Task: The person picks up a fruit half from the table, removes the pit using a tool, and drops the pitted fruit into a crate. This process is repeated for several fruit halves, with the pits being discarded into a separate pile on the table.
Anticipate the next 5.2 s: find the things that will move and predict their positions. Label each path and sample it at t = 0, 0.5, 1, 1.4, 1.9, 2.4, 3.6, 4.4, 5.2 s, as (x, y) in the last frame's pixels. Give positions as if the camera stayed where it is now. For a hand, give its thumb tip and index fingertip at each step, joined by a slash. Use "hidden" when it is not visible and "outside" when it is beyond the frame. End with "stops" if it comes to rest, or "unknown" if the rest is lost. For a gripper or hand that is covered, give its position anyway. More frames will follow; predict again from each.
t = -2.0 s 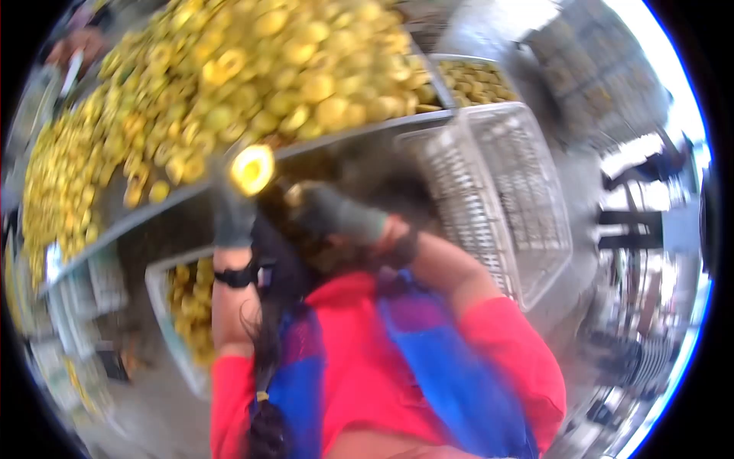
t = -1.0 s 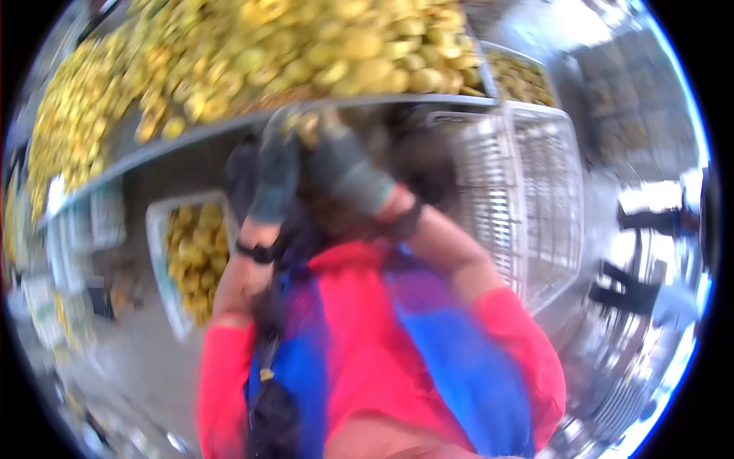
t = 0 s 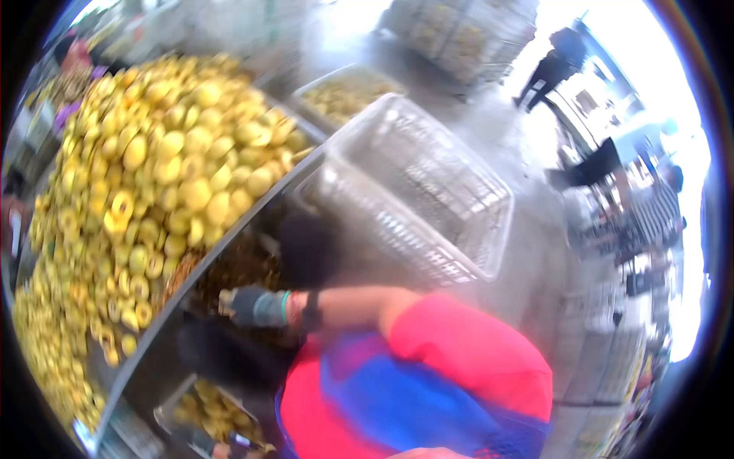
pitting tool with wooden handle: (226, 302) (217, 310) (238, 289) (220, 305) (199, 312) (201, 318) (212, 336) (218, 316) (208, 321)
orange-yellow peach half: (107, 340) (107, 340) (108, 337) (113, 321) (125, 328) (175, 322) (192, 321) (181, 318) (191, 314)
left hand: (175, 398)/(166, 399) (144, 389)/(135, 391) (105, 335)/(100, 343) (117, 317)/(108, 320) (121, 327)/(119, 317) (164, 332)/(161, 318) (184, 329)/(178, 308) (159, 335)/(167, 310) (176, 330)/(176, 309)
right hand: (232, 312)/(226, 305) (219, 319)/(220, 312) (242, 299)/(240, 293) (223, 315)/(222, 307) (211, 330)/(205, 322) (208, 338)/(204, 326) (222, 350)/(228, 351) (226, 331)/(226, 332) (216, 339)/(204, 325)

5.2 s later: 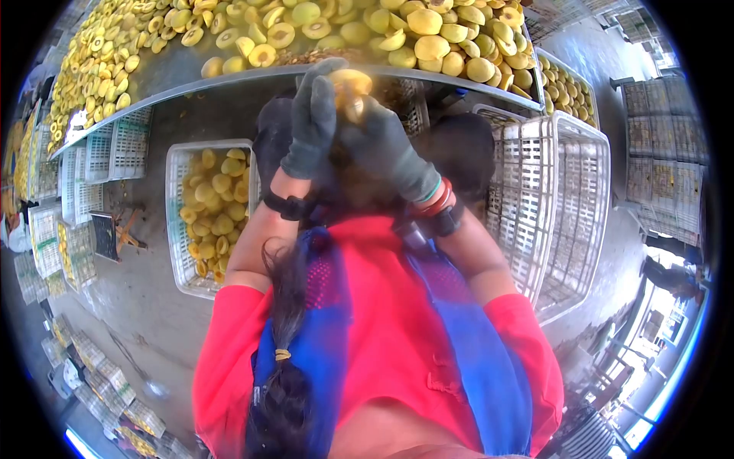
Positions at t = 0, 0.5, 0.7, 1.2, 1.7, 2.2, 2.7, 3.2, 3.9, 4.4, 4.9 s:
pitting tool with wooden handle: (354, 109) (343, 134) (357, 118) (353, 110) (368, 126) (365, 128) (381, 127) (392, 110) (355, 104) (353, 102) (350, 108)
orange-yellow peach half: (350, 86) (336, 89) (322, 86) (336, 92) (230, 114) hidden hidden hidden hidden hidden hidden
yellow peach half: (233, 65) (233, 65) (233, 65) (233, 65) (233, 65) (233, 65) (231, 59) (252, 53) (324, 79) (333, 81) (319, 70)
left hand: (325, 81)/(339, 67) (304, 70)/(334, 67) (282, 72)/(317, 63) (319, 86)/(330, 73) (227, 114)/(218, 102) (197, 144)/(184, 140) (241, 64)/(234, 52) (249, 67)/(235, 48) (282, 63)/(317, 51) (310, 78)/(324, 53) (321, 73)/(309, 54)
right hand: (342, 130)/(344, 109) (341, 159)/(335, 154) (350, 138)/(354, 128) (344, 121)/(351, 108) (361, 140)/(364, 132) (364, 142)/(368, 134) (380, 131)/(377, 142) (386, 127)/(391, 119) (344, 119)/(354, 111) (338, 120)/(341, 108) (334, 127)/(345, 113)

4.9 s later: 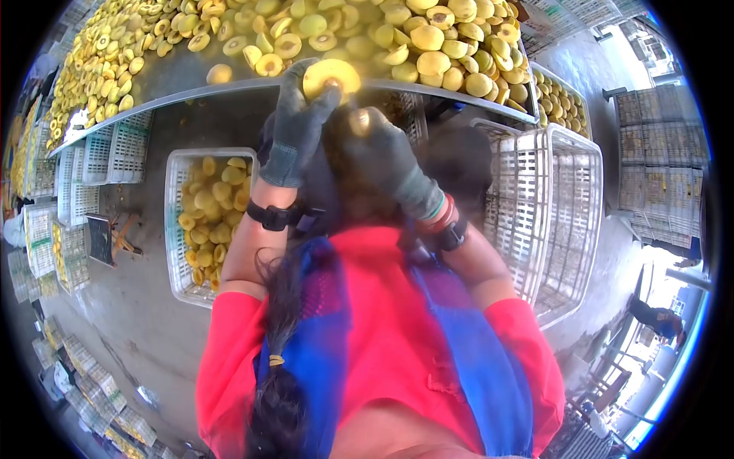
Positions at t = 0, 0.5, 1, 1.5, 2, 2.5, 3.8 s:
pitting tool with wooden handle: (359, 119) (369, 116) (363, 119) (357, 127) (345, 138) (347, 150) (358, 156)
yellow peach half: (331, 81) (349, 88) (350, 94) (352, 98) (346, 112) (353, 124) (372, 133)
left hand: (334, 84)/(322, 65) (344, 91)/(339, 67) (346, 96)/(342, 73) (341, 97)/(351, 84) (319, 93)/(352, 93) (345, 105)/(361, 109) (367, 121)/(376, 120)
right hand: (343, 137)/(354, 124) (350, 130)/(351, 115) (345, 142)/(341, 124) (341, 155)/(333, 142) (341, 176)/(337, 169) (338, 172)/(346, 177) (355, 175)/(354, 176)

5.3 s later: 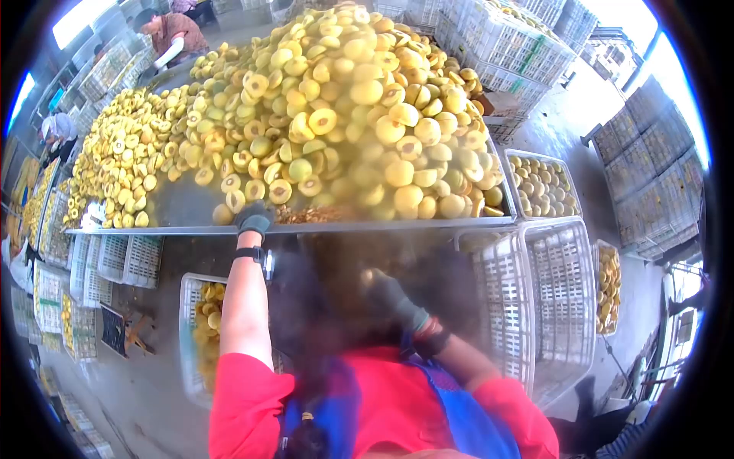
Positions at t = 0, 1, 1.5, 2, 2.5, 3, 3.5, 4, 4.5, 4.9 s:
pitting tool with wooden handle: (367, 278) (342, 263) (343, 282) (338, 299) (344, 292) (354, 287) (339, 267) (345, 267) (343, 273) (343, 275)
yellow peach half: (264, 208) (328, 250) (335, 263) (327, 266) hidden hidden hidden hidden hidden hidden
yellow peach half: (280, 190) (280, 190) (280, 190) (280, 190) (280, 190) (282, 193) (290, 214) (329, 258) stops
left hand: (274, 210)/(260, 204) (301, 243)/(318, 234) (299, 244)/(344, 250) (306, 248)/(331, 250) (232, 246)/(222, 239) (282, 194)/(280, 178) (290, 210)/(286, 205) (319, 256)/(319, 240) (322, 259)/(319, 241) (328, 262)/(324, 245)
right hand: (359, 284)/(362, 283) (337, 279)/(345, 270) (331, 298)/(331, 285) (340, 318)/(334, 313) (343, 306)/(345, 296) (351, 300)/(353, 291) (333, 282)/(339, 272) (333, 284)/(339, 273) (335, 295)/(330, 287) (339, 304)/(331, 296)

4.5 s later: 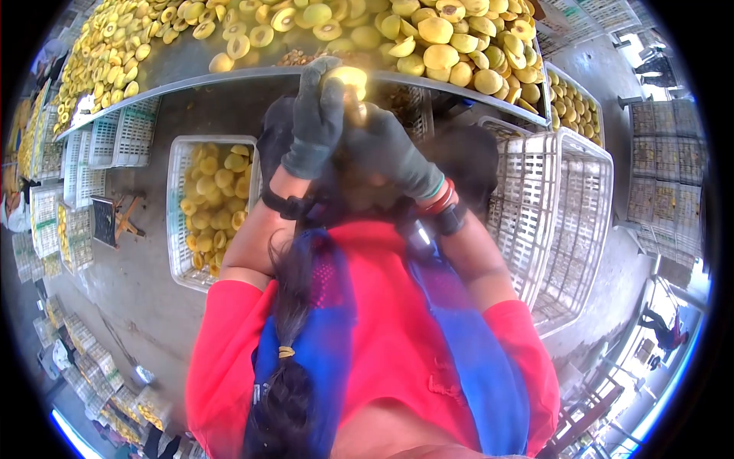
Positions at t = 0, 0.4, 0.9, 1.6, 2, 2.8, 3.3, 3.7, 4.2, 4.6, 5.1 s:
pitting tool with wooden handle: (358, 112) (357, 117) (355, 125) (349, 140) (367, 127) (367, 140) (386, 133) (387, 93) (381, 102) (377, 108) (372, 120)
yellow peach half: (346, 84) (348, 87) (351, 95) (333, 92) (331, 92) hidden hidden hidden hidden hidden hidden
yellow peach half: (327, 31) (327, 31) (327, 31) (327, 31) (327, 31) (327, 31) (331, 28) (349, 22) (359, 74) (368, 79) (369, 85)
left hand: (337, 83)/(335, 63) (344, 88)/(341, 69) (345, 94)/(352, 77) (314, 73)/(333, 69) (332, 83)/(329, 73) (224, 116)/(212, 109) (340, 26)/(316, 27) (351, 22)/(356, 21) (341, 66)/(356, 49) (357, 86)/(361, 58) (360, 87)/(369, 65)
right hand: (344, 138)/(339, 129) (348, 151)/(339, 141) (347, 143)/(349, 150) (344, 160)/(343, 153) (360, 148)/(356, 134) (363, 151)/(370, 140) (381, 143)/(382, 130) (374, 107)/(389, 96) (364, 116)/(379, 104) (362, 124)/(358, 100) (364, 135)/(352, 121)

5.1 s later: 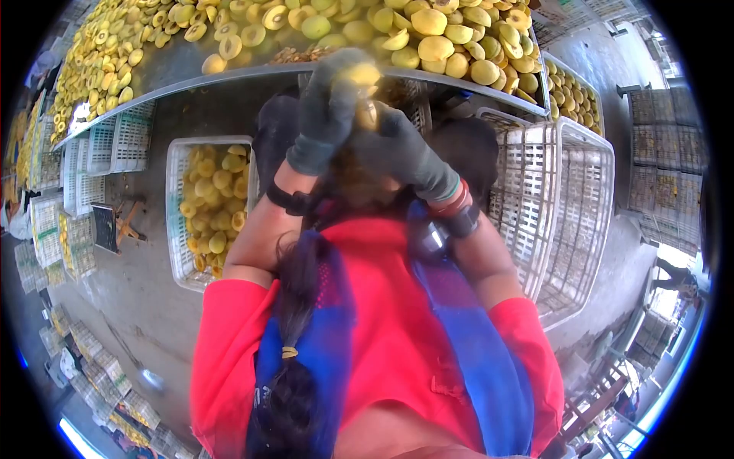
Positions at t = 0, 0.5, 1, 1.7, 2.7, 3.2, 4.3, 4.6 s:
pitting tool with wooden handle: (366, 115) (362, 131) (364, 137) (389, 126) (385, 58) (382, 76) (364, 81) (358, 90)
yellow peach half: (359, 79) (366, 97) (210, 87) hidden hidden hidden hidden hidden
greenish-yellow peach half: (315, 26) (315, 26) (315, 26) (323, 3) (363, 35) (352, 37) (344, 45) (344, 51)
left hand: (351, 82)/(360, 59) (355, 84)/(370, 77) (206, 96)/(203, 90) (337, 24)/(316, 13) (330, 14)/(361, 1) (332, 28)/(350, 8) (330, 51)/(342, 24) (329, 53)/(345, 31)
right hand: (359, 131)/(345, 117) (354, 152)/(358, 158) (357, 153)/(350, 133) (397, 130)/(383, 125) (378, 84)/(377, 50) (362, 92)/(362, 61) (348, 102)/(353, 83) (337, 106)/(340, 94)

